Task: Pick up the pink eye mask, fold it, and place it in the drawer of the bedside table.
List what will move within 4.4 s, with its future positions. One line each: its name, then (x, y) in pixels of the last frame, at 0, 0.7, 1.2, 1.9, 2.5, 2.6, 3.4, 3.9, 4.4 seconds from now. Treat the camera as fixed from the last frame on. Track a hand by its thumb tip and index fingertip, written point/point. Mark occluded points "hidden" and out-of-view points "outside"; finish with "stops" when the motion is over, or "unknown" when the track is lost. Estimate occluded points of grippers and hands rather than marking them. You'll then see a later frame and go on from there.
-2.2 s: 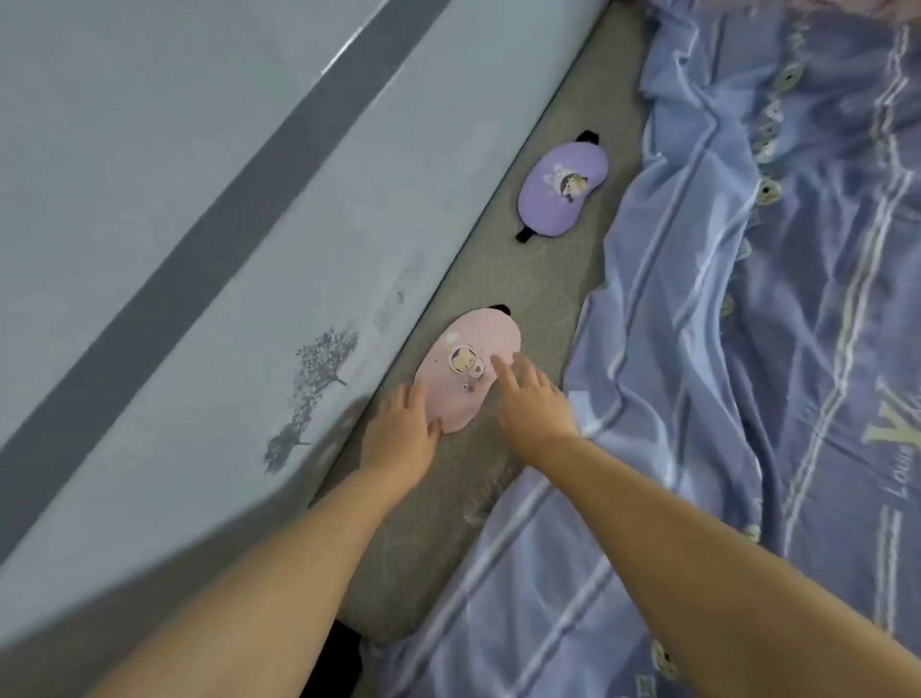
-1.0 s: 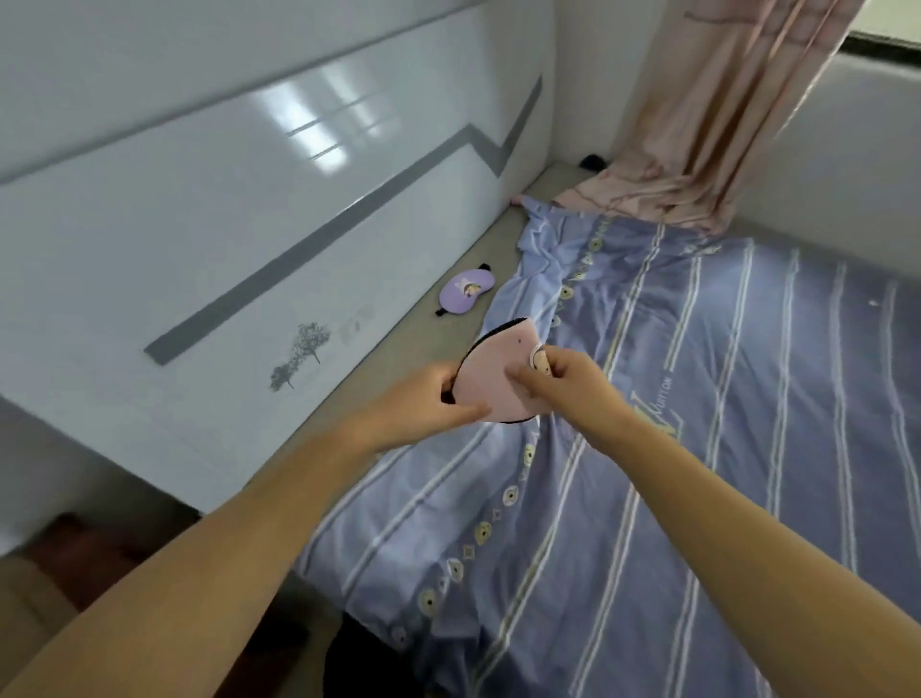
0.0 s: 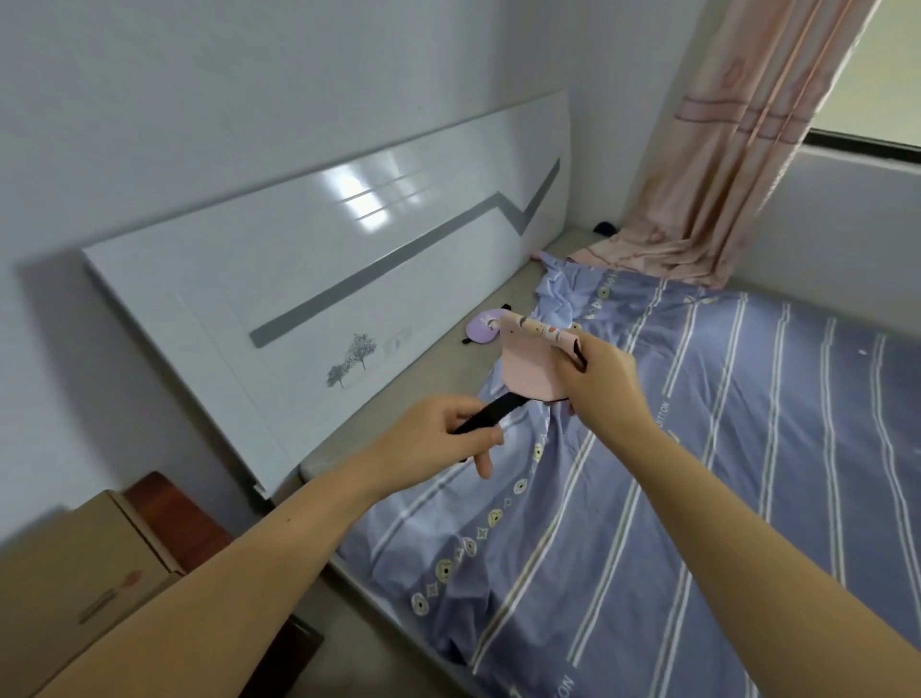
pink eye mask: (537, 360) (502, 375) (485, 349) (411, 392) (254, 649) (248, 666) (218, 665) (227, 667) outside
left hand: (500, 429)/(502, 439) (464, 378)/(461, 405) (436, 316)/(473, 331) (424, 412)/(423, 400) outside outside outside outside outside
right hand: (567, 348)/(548, 344) (505, 393)/(508, 398) (501, 350)/(493, 337) (428, 357)/(410, 360) (277, 585)/(261, 594) (277, 608)/(264, 609) (246, 625)/(245, 619) (258, 621)/(260, 614) (314, 669)/(316, 659)

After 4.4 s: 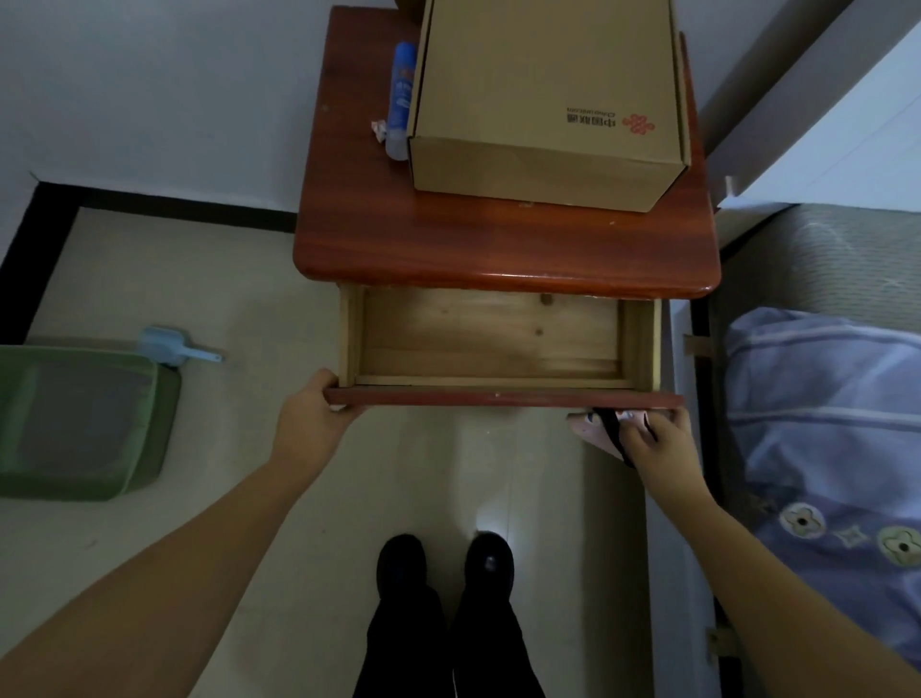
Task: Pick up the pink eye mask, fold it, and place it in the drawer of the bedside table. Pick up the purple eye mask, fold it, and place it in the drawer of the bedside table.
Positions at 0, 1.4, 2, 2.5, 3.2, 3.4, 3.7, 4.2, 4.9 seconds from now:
pink eye mask: (607, 432) (427, 338) stops
wooden drawer: (501, 363) (552, 349) stops
left hand: (369, 401)/(340, 403) (398, 340)/(391, 346) (721, 331)/(671, 217) outside outside outside outside outside unknown
right hand: (629, 425)/(629, 416) (447, 319)/(465, 321) (920, 355)/outside outside outside outside outside outside unknown

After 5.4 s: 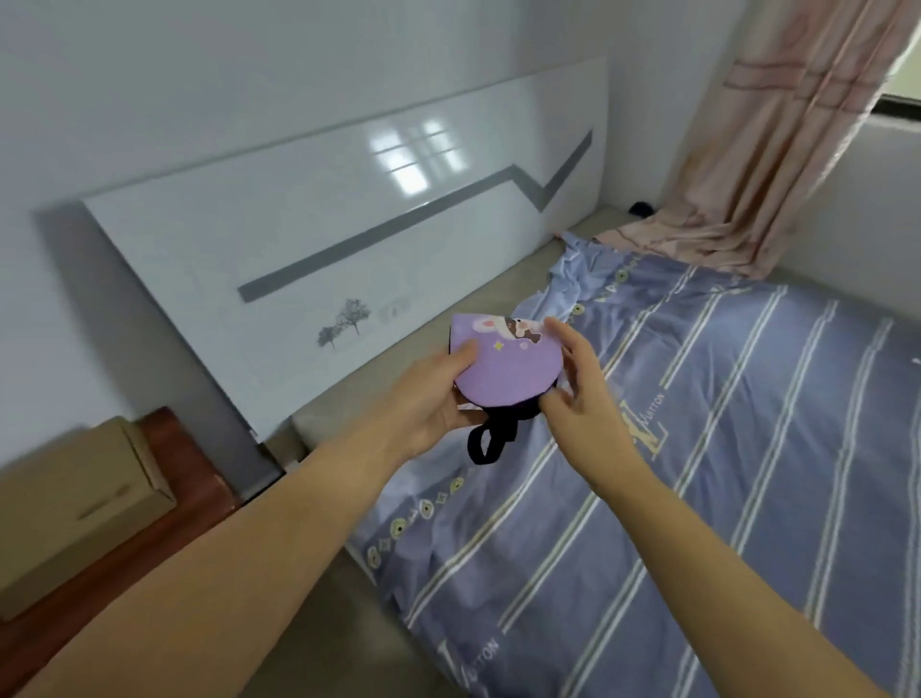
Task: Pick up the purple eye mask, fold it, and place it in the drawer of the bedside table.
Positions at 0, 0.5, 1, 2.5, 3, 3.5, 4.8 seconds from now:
purple eye mask: (505, 361) (547, 359) (569, 393) (184, 568) (148, 598) (186, 603) (179, 593)
left hand: (478, 347)/(496, 344) (506, 423)/(502, 399) (464, 409)/(457, 447) (164, 569)/(172, 572) (132, 620)/(137, 617) (161, 632)/(171, 637) (181, 623)/(191, 621)
right hand: (530, 377)/(539, 320) (566, 362)/(563, 351) (594, 387)/(599, 369) (210, 531)/(219, 534) (178, 566)/(192, 574) (210, 578)/(222, 579) (269, 584)/(265, 591)

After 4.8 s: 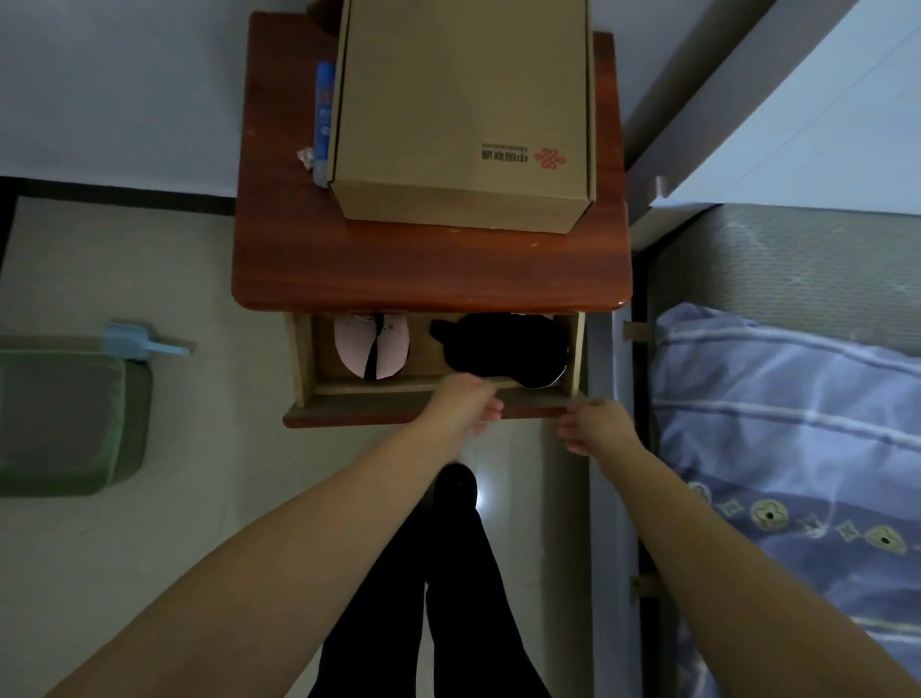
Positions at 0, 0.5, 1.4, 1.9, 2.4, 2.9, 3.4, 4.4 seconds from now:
purple eye mask: (504, 348) (502, 344) (433, 316) (361, 182) hidden hidden hidden hidden
left hand: (491, 388)/(498, 392) (543, 353)/(542, 353) (423, 240)/(461, 258) (419, 47)/(469, 99) unknown
right hand: (571, 411)/(560, 411) (575, 394)/(570, 371) (509, 288)/(494, 309) unknown

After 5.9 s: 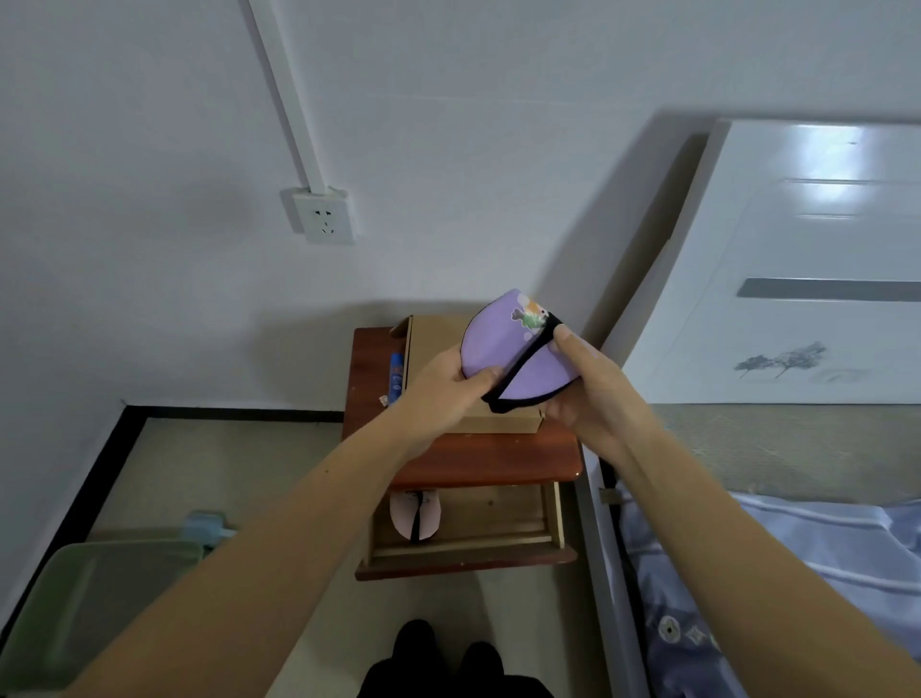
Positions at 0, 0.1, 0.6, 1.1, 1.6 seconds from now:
purple eye mask: (517, 351) (517, 377) (504, 532) (487, 513) (504, 507)
left hand: (499, 366)/(508, 346) (497, 388)/(512, 367) (479, 535)/(482, 531) (462, 509)/(467, 510) (435, 579)/(439, 584)
right hand: (550, 330)/(528, 331) (543, 351)/(526, 360) (518, 515)/(518, 530) (506, 502)/(504, 506) (523, 538)/(524, 526)

